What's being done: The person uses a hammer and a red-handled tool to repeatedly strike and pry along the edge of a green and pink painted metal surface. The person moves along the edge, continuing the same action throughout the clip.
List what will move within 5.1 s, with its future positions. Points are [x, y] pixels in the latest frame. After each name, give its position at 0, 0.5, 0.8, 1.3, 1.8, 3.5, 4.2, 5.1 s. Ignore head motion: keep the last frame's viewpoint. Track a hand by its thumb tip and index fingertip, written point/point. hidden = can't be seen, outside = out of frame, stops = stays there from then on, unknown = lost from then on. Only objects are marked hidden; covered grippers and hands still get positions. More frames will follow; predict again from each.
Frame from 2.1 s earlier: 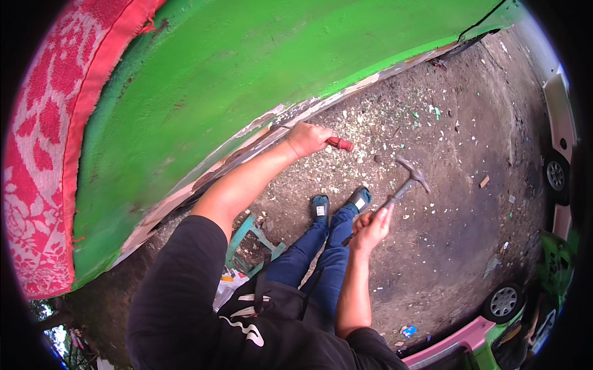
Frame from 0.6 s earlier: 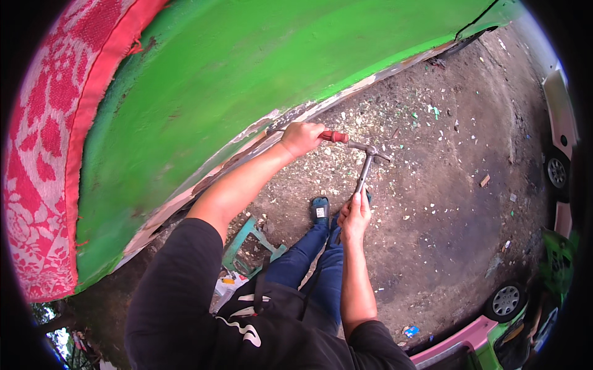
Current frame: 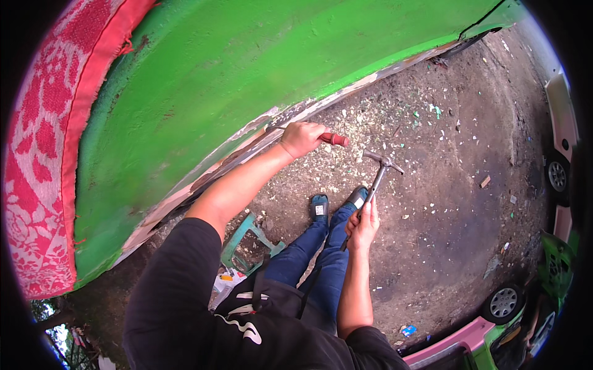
metal claw hammer: [376, 182] [396, 180] [377, 174] [383, 174] [371, 169] [367, 169] [385, 174] [370, 164]
right hand: [367, 203]/[370, 192] [380, 198]/[385, 184] [363, 196]/[369, 184] [374, 192]/[377, 181] [365, 191]/[368, 181] [367, 191]/[367, 180] [379, 195]/[379, 184] [365, 189]/[368, 176]

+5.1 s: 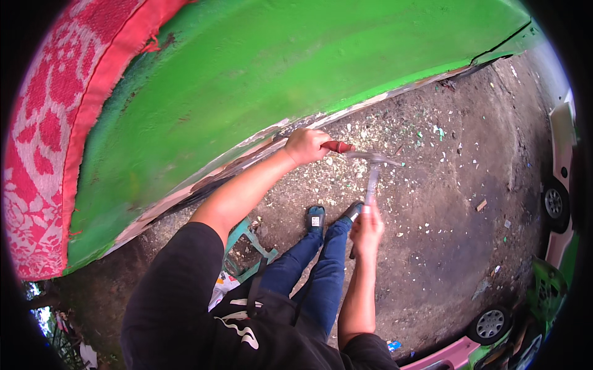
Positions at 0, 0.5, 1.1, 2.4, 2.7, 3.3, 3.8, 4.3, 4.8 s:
metal claw hammer: [372, 182] [383, 187] [379, 190] [379, 194] [384, 195] [371, 193] [377, 190] [386, 195] [391, 196]
red-handled screwdriver: [329, 144] [328, 146] [329, 156] [329, 157] [329, 157] [329, 155] [332, 149] [328, 152] [332, 157]
right hand: [365, 207]/[369, 194] [373, 210]/[377, 198] [371, 214]/[374, 202] [370, 218]/[372, 206] [375, 217]/[378, 205] [361, 215]/[367, 204] [368, 209]/[368, 199] [372, 212]/[374, 201] [384, 216]/[385, 204]

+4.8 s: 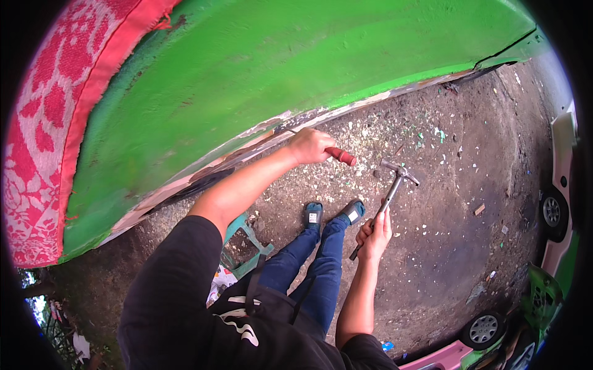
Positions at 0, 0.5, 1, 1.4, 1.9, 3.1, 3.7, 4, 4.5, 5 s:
metal claw hammer: [390, 194] [396, 196] [386, 192] [393, 193] [404, 196] [388, 190] [391, 184] [395, 187] [390, 189] [389, 190]
red-handled screwdriver: [333, 152] [338, 150] [338, 151] [340, 151] [343, 148] stops
right hand: [382, 213]/[384, 202] [384, 215]/[388, 203] [375, 211]/[378, 200] [382, 213]/[386, 202] [391, 213]/[393, 201] [380, 210]/[382, 200] [381, 200]/[382, 190] [383, 205]/[384, 193] [380, 210]/[382, 199] [380, 210]/[381, 199]

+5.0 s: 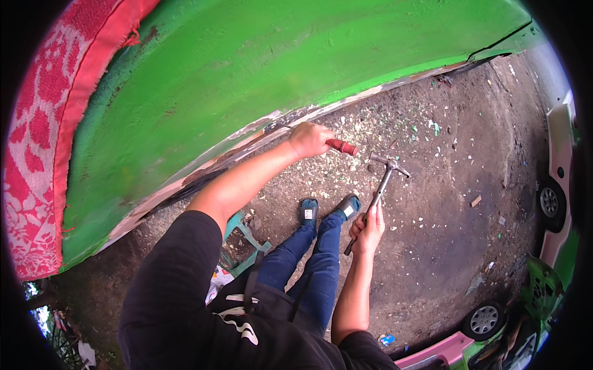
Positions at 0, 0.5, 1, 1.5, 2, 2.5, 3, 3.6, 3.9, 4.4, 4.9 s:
metal claw hammer: [383, 186] [390, 187] [386, 192] [398, 195] [380, 184] [391, 187] [389, 187] [364, 184] [366, 183] [370, 179] [385, 195]
red-handled screwdriver: [334, 142] [333, 141] [333, 148] [332, 145] [322, 147] [334, 145] [334, 147] [333, 145] [330, 146] [325, 145] [342, 149]
left hand: [330, 143]/[325, 143] [325, 142]/[324, 142] [326, 147]/[324, 147] [325, 145]/[324, 144] [319, 147]/[316, 146] [326, 144]/[326, 143] [326, 148]/[323, 146] [324, 146]/[321, 145] [323, 147]/[320, 146] [318, 146]/[316, 146] [337, 148]/[335, 147]
right hand: [374, 207]/[375, 195] [377, 205]/[379, 195] [378, 210]/[380, 200] [383, 210]/[387, 200] [371, 201]/[372, 193] [382, 204]/[385, 193] [380, 204]/[383, 195] [360, 202]/[360, 194] [361, 203]/[362, 194] [362, 199]/[364, 190] [377, 213]/[379, 203]

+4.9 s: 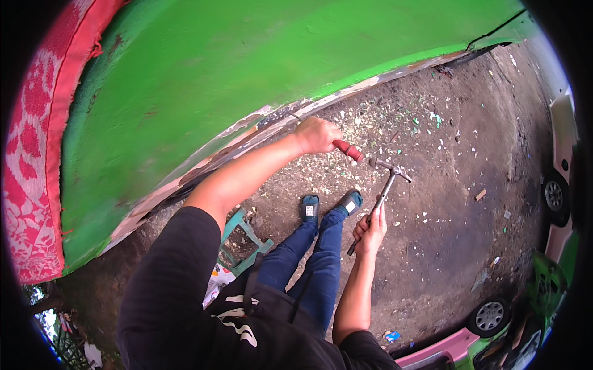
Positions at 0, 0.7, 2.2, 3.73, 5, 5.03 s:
metal claw hammer: [385, 190] [395, 190] [374, 191] [375, 192] [395, 198] [397, 199]
red-handled screwdriver: [339, 143] [343, 142] [326, 151] [327, 147] [333, 138] [333, 137]
left hand: [334, 142]/[332, 142] [337, 139]/[336, 139] [323, 148]/[321, 148] [326, 142]/[322, 141] [328, 136]/[326, 137] [328, 136]/[326, 136]
right hand: [377, 209]/[379, 198] [385, 208]/[388, 197] [367, 210]/[367, 198] [367, 213]/[369, 201] [384, 218]/[390, 205] [384, 219]/[391, 206]

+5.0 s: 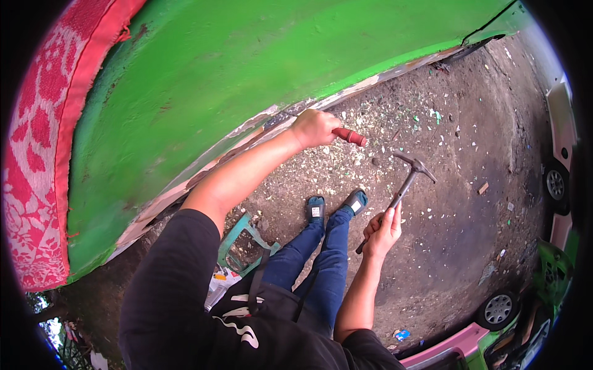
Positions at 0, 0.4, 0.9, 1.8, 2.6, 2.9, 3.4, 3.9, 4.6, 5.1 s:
metal claw hammer: [403, 190] [394, 176] [389, 167] [393, 188] [371, 195] [370, 197] [352, 235] [336, 201] [354, 212] [358, 207]
red-handled screwdriver: [338, 132] [341, 126] [339, 124] [319, 146] [300, 160] [298, 161] [303, 155] [301, 149] [309, 152] [310, 149]
left hand: [334, 132]/[332, 132] [334, 126]/[333, 125] [329, 125]/[331, 123] [328, 143]/[311, 140] [310, 153]/[295, 152] [307, 157]/[295, 155] [309, 152]/[299, 150] [309, 143]/[294, 142] [312, 149]/[304, 148] [315, 144]/[302, 144]
right hand: [392, 209]/[398, 197] [383, 194]/[388, 182] [386, 188]/[388, 177] [383, 210]/[388, 197] [365, 222]/[369, 206] [366, 223]/[371, 207] [348, 233]/[351, 220] [340, 224]/[342, 214] [346, 229]/[350, 219] [352, 230]/[360, 216]

